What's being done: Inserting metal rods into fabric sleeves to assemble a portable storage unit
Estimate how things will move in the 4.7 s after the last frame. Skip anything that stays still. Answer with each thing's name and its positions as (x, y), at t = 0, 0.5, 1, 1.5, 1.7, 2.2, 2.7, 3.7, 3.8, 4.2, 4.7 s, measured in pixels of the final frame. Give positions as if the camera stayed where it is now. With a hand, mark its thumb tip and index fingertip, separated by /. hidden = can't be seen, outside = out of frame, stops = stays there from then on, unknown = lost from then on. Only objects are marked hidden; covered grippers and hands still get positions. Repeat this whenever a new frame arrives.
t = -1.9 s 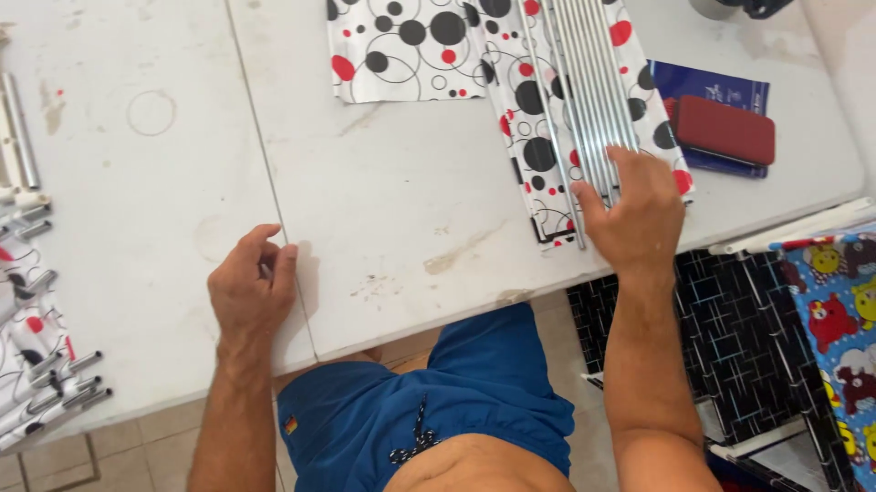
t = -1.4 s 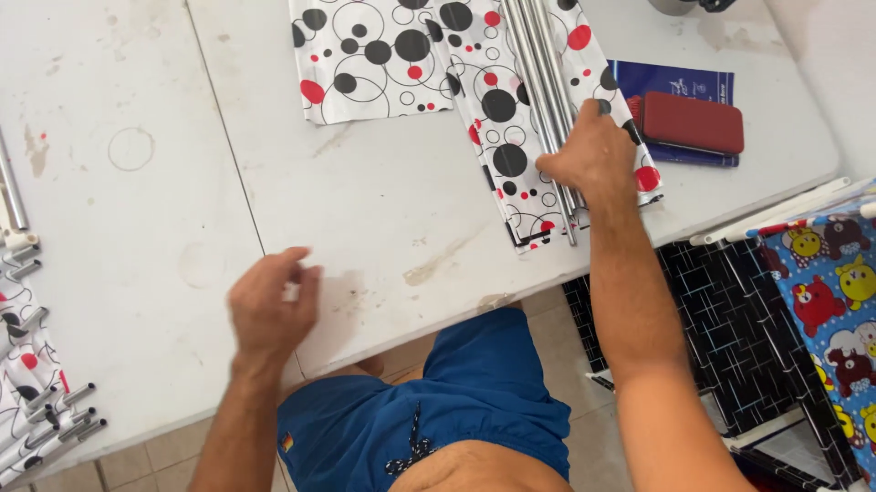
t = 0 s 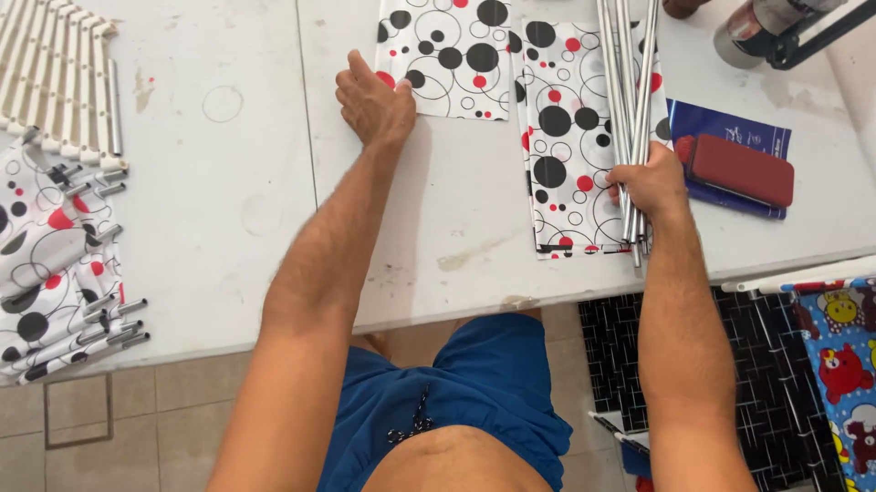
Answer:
white fabric sleeve with black and red circles: (445, 48) (404, 126) (283, 202) (285, 218) (293, 230) (281, 156) stops
metal rod: hidden hidden hidden (631, 131) (653, 132) (510, 249) (532, 288) (526, 285) (526, 287) stops
bunch of metal rods: (630, 109) (622, 118) (543, 151) stops
left hand: (408, 88)/(365, 60) (296, 146)/(307, 127) (318, 225)/(340, 206) (347, 335)/(353, 307) (376, 332)/(374, 314) (380, 251)/(376, 225) (378, 232)/(377, 221) stops
right hand: (611, 177)/(627, 163) (612, 155)/(628, 167) (632, 155)/(647, 168) (639, 157)/(650, 176) (673, 155)/(673, 171) (586, 278)/(578, 264) (585, 303)/(578, 291) (581, 305)/(574, 291) (581, 307)/(573, 293) (578, 308)/(572, 293) (576, 313)/(568, 296)

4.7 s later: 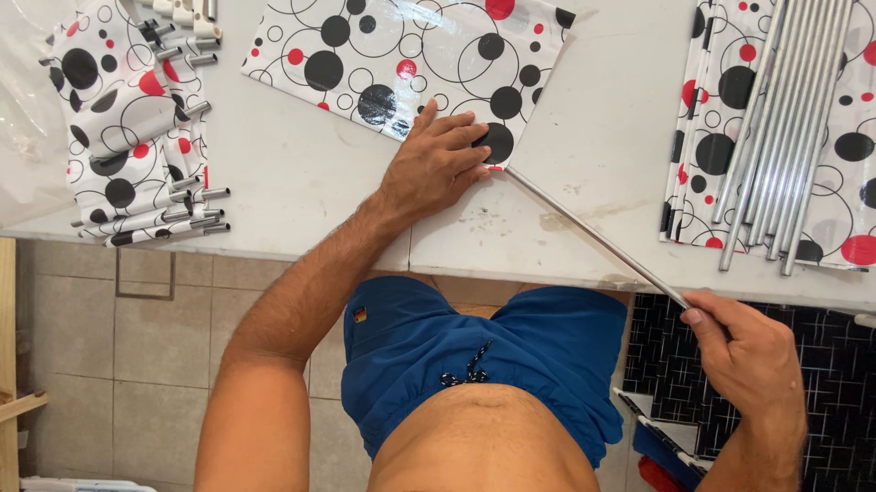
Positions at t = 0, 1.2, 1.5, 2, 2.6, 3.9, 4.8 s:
white fabric sleeve with black and red circles: (408, 56) (430, 67) (429, 62) (422, 68) (457, 71) (477, 96) (511, 128)
metal rod: (657, 282) (494, 178) (487, 173) (439, 151) (421, 167) (421, 167) (451, 181)
metal rod: hidden hidden hidden hidden hidden (749, 250) (690, 195)
left hand: (490, 170)/(487, 154) (528, 183)/(527, 185) (528, 186)/(531, 196) (534, 191)/(534, 198) (540, 228)/(535, 215) (602, 120)/(616, 110) (654, 177)/(664, 171)
right hand: (692, 311)/(686, 291) (602, 244)/(607, 222) (622, 260)/(624, 243) (571, 224)/(576, 213) (730, 141)/(757, 141) (789, 333)/(787, 314) (769, 264)/(763, 242)

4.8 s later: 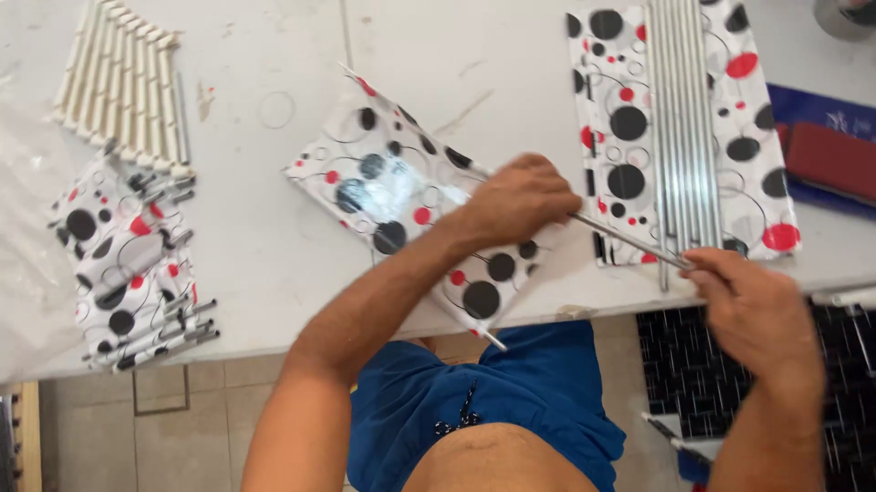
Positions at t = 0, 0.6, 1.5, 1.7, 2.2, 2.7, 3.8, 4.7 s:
white fabric sleeve with black and red circles: (424, 212) (422, 217) (392, 212) (392, 212) (392, 212) (392, 212) (398, 224) (389, 204)
metal rod: (394, 260) (400, 281) (390, 288) (390, 288) (390, 288) (390, 288) (390, 288) (383, 273)
metal rod: (602, 230) (475, 158) (397, 144) (397, 144) (397, 144) (397, 144) (391, 161) (384, 147)
white plastic connector bar: hidden hidden hidden hidden (159, 120) (549, 312) (559, 221) (542, 189)
left hand: (571, 219)/(577, 213) (555, 204)/(553, 199) (232, 135)/(219, 109) (212, 168)/(178, 165) (167, 159)/(185, 168) (489, 235)/(507, 204) (488, 148)/(490, 155) (526, 250)/(529, 255)
right hand: (693, 273)/(684, 255) (612, 230)/(617, 228) (553, 281)/(570, 244) (553, 272)/(565, 255) (561, 274)/(575, 251) (533, 266)/(514, 230) (552, 159)/(554, 121) (543, 219)/(548, 185)

